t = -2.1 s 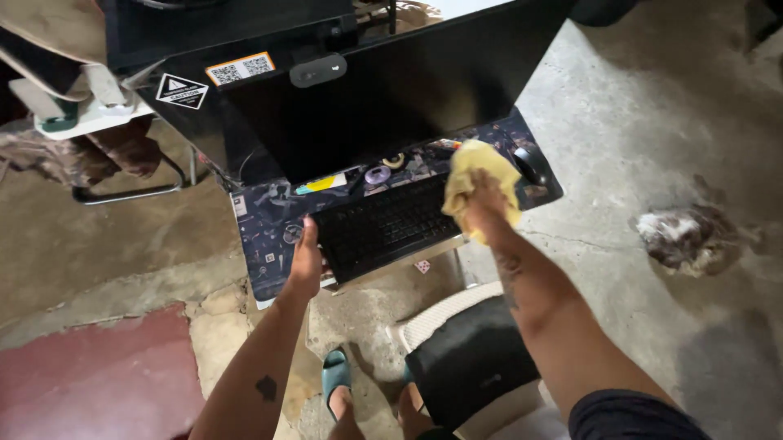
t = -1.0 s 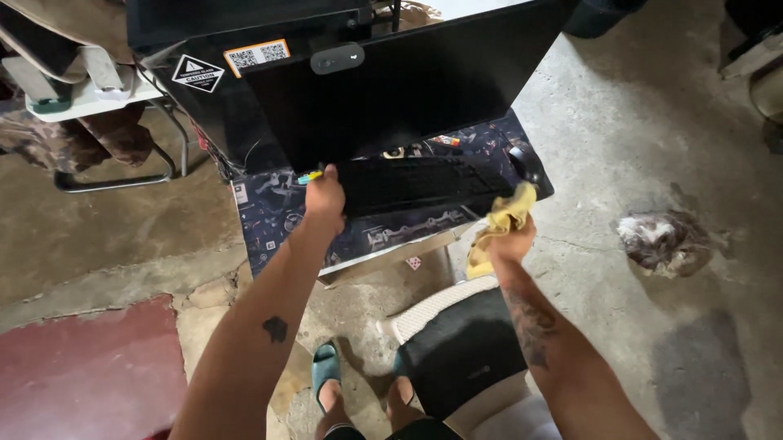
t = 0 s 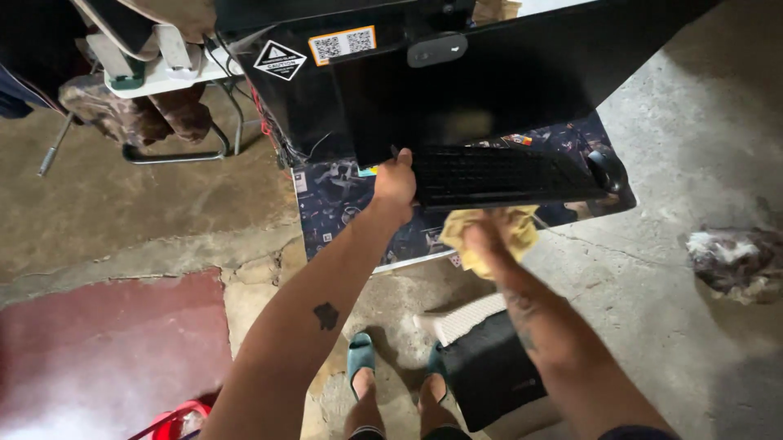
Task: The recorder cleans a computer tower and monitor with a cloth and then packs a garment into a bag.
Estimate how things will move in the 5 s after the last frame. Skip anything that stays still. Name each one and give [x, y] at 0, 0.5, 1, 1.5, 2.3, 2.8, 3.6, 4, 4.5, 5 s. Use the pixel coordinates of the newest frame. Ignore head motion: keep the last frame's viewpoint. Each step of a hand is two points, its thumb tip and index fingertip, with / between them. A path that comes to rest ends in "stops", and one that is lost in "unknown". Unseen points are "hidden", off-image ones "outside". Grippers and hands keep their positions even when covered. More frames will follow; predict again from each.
yellow cleaning cloth: [489, 235] [378, 225] [330, 224] [515, 247] [613, 235] [633, 254] [653, 210] [673, 175] [632, 158] [653, 177]
black keyboard: [502, 177] [495, 181] [491, 183] [492, 195] [512, 205] [520, 208] [534, 203] [544, 180] stops
left hand: [408, 151]/[412, 152] [411, 156]/[413, 165] [409, 162]/[414, 172] [395, 183]/[407, 186] [398, 205]/[408, 206] [431, 208]/[404, 206] [437, 216]/[414, 205] [422, 199]/[402, 183] [471, 195]/[472, 183] [629, 158]/[632, 155]
right hand: [476, 205]/[495, 178] [385, 225]/[389, 196] [331, 253]/[324, 232] [479, 244]/[468, 231] [610, 246]/[607, 218] [637, 265]/[649, 242] [658, 224]/[670, 199] [667, 193]/[687, 167] [618, 179]/[640, 146] [670, 160]/[659, 154]

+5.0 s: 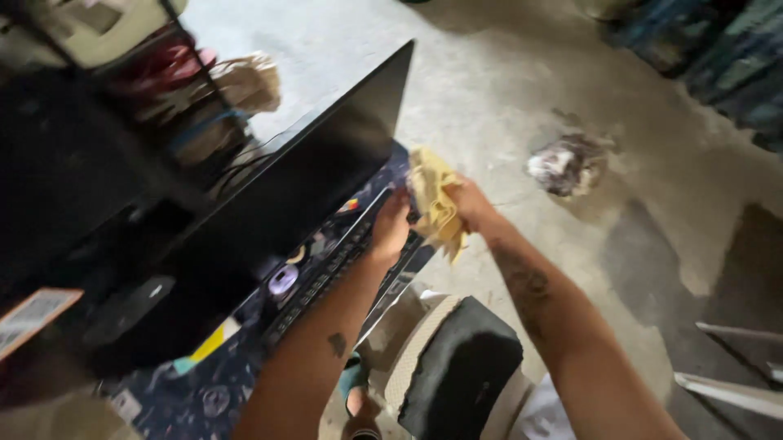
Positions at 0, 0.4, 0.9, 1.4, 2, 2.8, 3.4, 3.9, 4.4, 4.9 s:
yellow cleaning cloth: [436, 202] [434, 206] [419, 194] [429, 183] [417, 183] [431, 189] [466, 212] [469, 232] [501, 232] [488, 230]
black computer mouse: [410, 205] [410, 208] [411, 212] [412, 216] [414, 236] [394, 234] [394, 207] [414, 200] [414, 202] [423, 215]
left hand: [407, 200]/[409, 190] [419, 186]/[439, 189] [410, 194]/[423, 189] [417, 193]/[430, 197] [416, 221]/[420, 228] [383, 211]/[395, 215] [399, 209]/[395, 200] [429, 198]/[404, 185] [429, 204]/[397, 190] [424, 204]/[402, 200]
right hand: [439, 183]/[430, 179] [432, 194]/[428, 177] [417, 200]/[423, 178] [434, 172]/[418, 168] [423, 161]/[416, 159] [422, 188]/[401, 176] [465, 226]/[447, 213] [458, 242]/[447, 221] [508, 241]/[500, 216] [498, 239]/[495, 216]

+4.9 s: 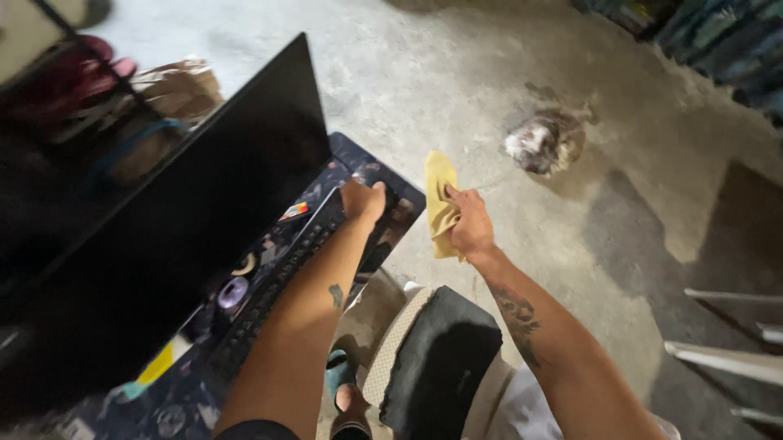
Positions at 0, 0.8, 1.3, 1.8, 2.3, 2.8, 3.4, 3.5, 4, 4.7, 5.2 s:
yellow cleaning cloth: [442, 204] [288, 165] [125, 208] [152, 187] outside outside outside outside outside [133, 413] outside
black computer mouse: [379, 196] hidden hidden [331, 206] stops
left hand: [378, 185]/[357, 182] [17, 357]/outside outside outside outside outside outside outside outside outside outside
right hand: [453, 213]/[447, 189] [297, 187]/[310, 129] [117, 195]/[39, 176] [137, 178]/[72, 158] outside outside outside outside outside [141, 424]/[113, 419] outside

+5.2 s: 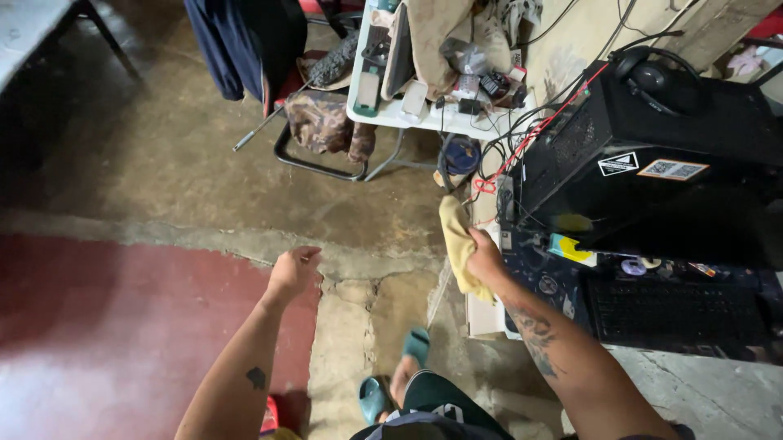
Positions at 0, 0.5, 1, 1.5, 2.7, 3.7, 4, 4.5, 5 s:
yellow cleaning cloth: [462, 248] [436, 168] [422, 123] [419, 119] [412, 148] [487, 286] [553, 311] [602, 325] [611, 318]
green phone stand: [367, 93] [367, 93] [367, 93] [367, 79] [345, 106] [392, 232] [465, 263] [547, 295] [542, 294]
white phone stand: [414, 99] [414, 99] [414, 99] [416, 89] [400, 129] [477, 256] [529, 279] [578, 300] [575, 298]
left hand: [317, 256]/[316, 250] [326, 204]/[325, 202] [339, 144]/[339, 142] [365, 91]/[368, 78] [342, 101]/[347, 98] [399, 221]/[405, 216] [470, 245]/[476, 244] [543, 277]/[546, 273] [542, 274]/[542, 264]
right hand: [469, 244]/[465, 227] [435, 165]/[439, 150] [425, 120]/[427, 105] [426, 104]/[431, 92] [414, 129]/[410, 129] [494, 264]/[485, 256] [554, 290]/[544, 283] [605, 302]/[591, 294] [618, 298]/[599, 284]

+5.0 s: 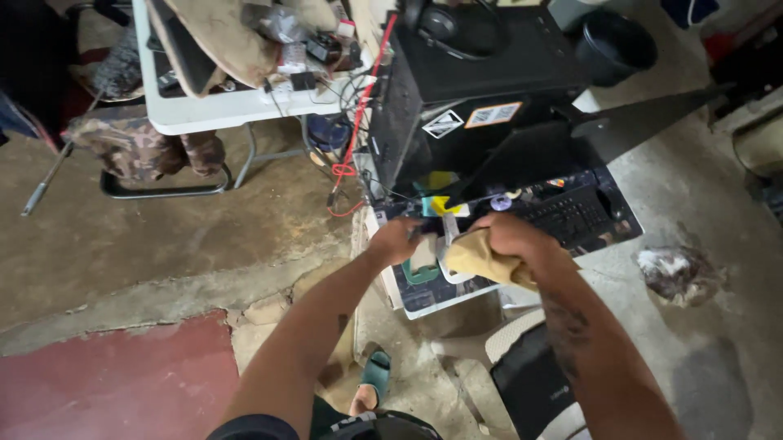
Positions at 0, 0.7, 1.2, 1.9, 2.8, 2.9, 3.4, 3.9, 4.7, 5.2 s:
yellow cleaning cloth: [483, 258] [278, 187] [183, 162] [217, 154] [207, 116] [200, 110] stops
green phone stand: [422, 258] [389, 244] [362, 233] hidden hidden hidden hidden hidden hidden hidden
white phone stand: [451, 251] [413, 237] [379, 225] hidden hidden hidden hidden hidden hidden hidden
beige patterned cloth cover: [220, 39] [220, 39] [220, 39] [220, 39] [220, 39] [220, 39] outside outside outside outside
left hand: [420, 236]/[419, 226] [205, 169]/[222, 162] [107, 117]/[123, 121] [165, 113]/[160, 117] [173, 67]/[171, 53] [173, 52]/[173, 36] [161, 21]/[165, 17] [133, 32]/[136, 30] [99, 69]/[104, 71] [95, 54]/[102, 56]
right hand: [485, 238]/[468, 230] [270, 149]/[268, 146] [200, 103]/[182, 117] [224, 114]/[233, 113] [222, 80]/[227, 79] [222, 72]/[230, 73] [197, 19]/[194, 18] outside outside outside

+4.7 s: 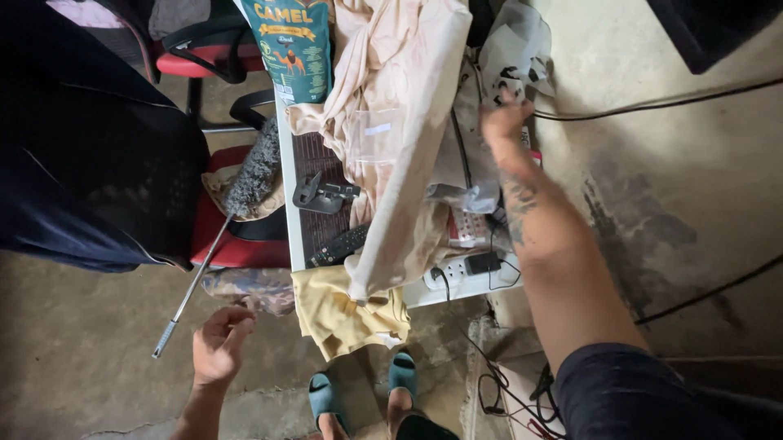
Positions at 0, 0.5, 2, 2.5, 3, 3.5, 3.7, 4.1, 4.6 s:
white SHEIN plastic bag: [516, 59] [516, 47] outside outside outside outside outside outside outside
left hand: [246, 321]/[250, 316] [246, 315]/[252, 309] outside outside outside outside outside outside outside
right hand: [486, 105]/[506, 91] [526, 66]/[528, 47] outside [259, 373]/[249, 368] [277, 377]/[267, 336] outside outside [200, 434]/[203, 423] [235, 433]/[226, 403]

